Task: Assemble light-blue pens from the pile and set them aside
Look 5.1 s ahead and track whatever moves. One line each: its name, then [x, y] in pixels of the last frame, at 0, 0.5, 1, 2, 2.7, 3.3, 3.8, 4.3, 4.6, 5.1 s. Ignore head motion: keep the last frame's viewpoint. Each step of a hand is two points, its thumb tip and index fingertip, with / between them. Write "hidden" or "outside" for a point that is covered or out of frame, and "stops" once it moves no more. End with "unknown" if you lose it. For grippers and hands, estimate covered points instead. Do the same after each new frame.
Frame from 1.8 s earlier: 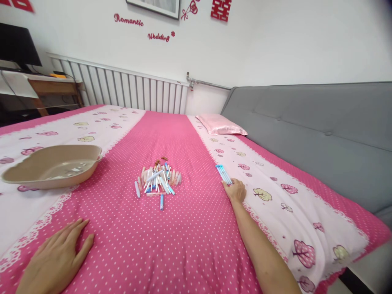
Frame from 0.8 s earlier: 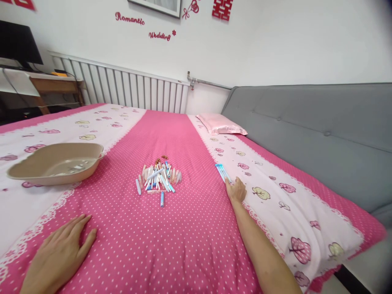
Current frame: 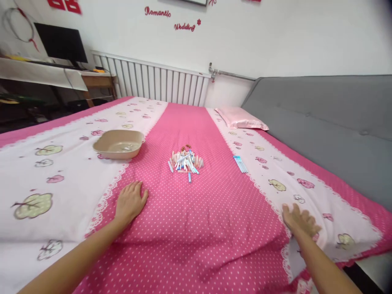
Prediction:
pale lavender-blue pen barrel: hidden hidden hidden [184, 159] [185, 158] [179, 157] [170, 153] [170, 153] [172, 154] [175, 157]
thin white pen refill: hidden hidden hidden hidden hidden hidden hidden hidden [189, 152] [192, 142]
left hand: [147, 190]/[141, 182] [145, 193]/[142, 185] [145, 193]/[142, 186] [167, 156]/[167, 153] [184, 161]/[183, 159] [176, 160]/[177, 161] [171, 154]/[169, 156] [171, 154]/[171, 155] [173, 156]/[174, 156] [175, 158]/[176, 157]
right hand: [287, 204]/[297, 205] [267, 196]/[283, 200] [207, 175]/[221, 171] [196, 154]/[192, 150] [195, 159]/[191, 159] [195, 162]/[190, 159] [194, 161]/[191, 161] [191, 162]/[190, 158] [191, 157]/[188, 152] [189, 142]/[186, 143]

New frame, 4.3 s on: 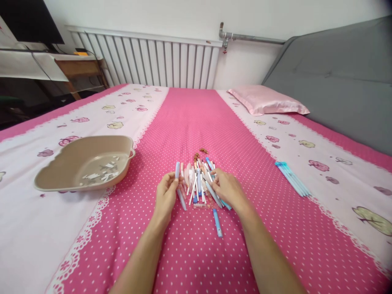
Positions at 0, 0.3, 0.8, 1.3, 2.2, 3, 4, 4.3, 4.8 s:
pale lavender-blue pen barrel: [177, 172] [182, 174] [187, 180] [192, 181] [193, 180] [165, 170] [180, 172] [199, 185] [200, 188]
thin white pen refill: hidden [211, 168] [226, 162] [218, 162] [197, 185] hidden hidden hidden hidden
light-blue pen section with turquoise end: [225, 203] [225, 203] [225, 203] [225, 203] [225, 203] [225, 203] [219, 173] [221, 161] [218, 163]
left hand: [180, 177]/[180, 176] [185, 181]/[185, 178] [188, 184]/[189, 182] [189, 186]/[192, 183] [196, 188]/[198, 181] [173, 178]/[173, 175] [182, 184]/[186, 183] [193, 196]/[200, 198] [195, 198]/[202, 200]
right hand: [214, 182]/[211, 175] [215, 178]/[209, 167] [220, 162]/[211, 163] [215, 168]/[233, 140] [204, 175]/[195, 154] [229, 186]/[223, 189] [217, 178]/[217, 160] [219, 166]/[225, 147] [214, 168]/[220, 149]

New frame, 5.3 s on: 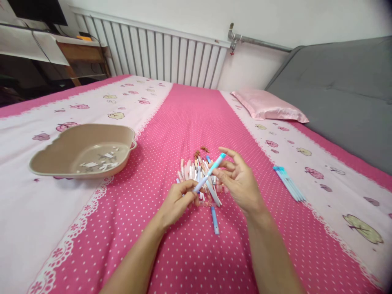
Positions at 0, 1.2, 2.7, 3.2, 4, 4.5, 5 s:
light-blue pen section with turquoise end: [216, 163] [211, 166] stops
left hand: [195, 195]/[201, 196] [197, 196]/[203, 196] [205, 198]/[208, 199] [204, 199]/[207, 200] [208, 199]/[206, 201] stops
right hand: [212, 170]/[218, 150] [207, 174]/[212, 153] [207, 172]/[209, 153] [206, 176]/[204, 157] [203, 175]/[204, 159] [205, 177]/[202, 160] [200, 180]/[204, 162]

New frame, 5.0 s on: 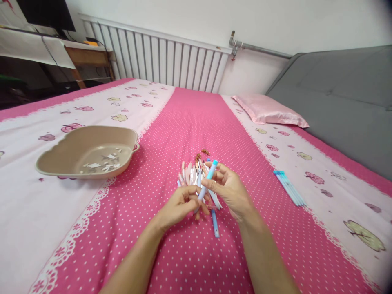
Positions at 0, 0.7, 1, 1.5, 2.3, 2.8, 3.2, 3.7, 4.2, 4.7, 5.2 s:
pale lavender-blue pen barrel: [203, 191] [202, 190] [203, 190] [202, 190] [204, 191] [202, 191] [199, 187] [192, 183] [175, 171] [178, 173] [179, 173]
light-blue pen section with turquoise end: [211, 171] [209, 170] [209, 170] [208, 170] [210, 170] [209, 171] [207, 176] [196, 163] [171, 156] [174, 157] [177, 157]
left hand: [209, 202]/[209, 203] [206, 200]/[208, 203] [208, 200]/[211, 203] [208, 198]/[212, 203] [211, 203]/[203, 202] [212, 204]/[199, 199] [201, 191]/[193, 194] [198, 184]/[200, 182] [181, 171]/[177, 167] [182, 172]/[179, 168] [184, 173]/[182, 168]
right hand: [201, 182]/[205, 165] [206, 179]/[204, 162] [204, 179]/[206, 164] [203, 182]/[200, 165] [203, 182]/[203, 167] [201, 185]/[202, 168] [197, 188]/[197, 170] [199, 180]/[200, 163] [202, 199]/[192, 201] [197, 203]/[191, 201] [233, 178]/[227, 175]

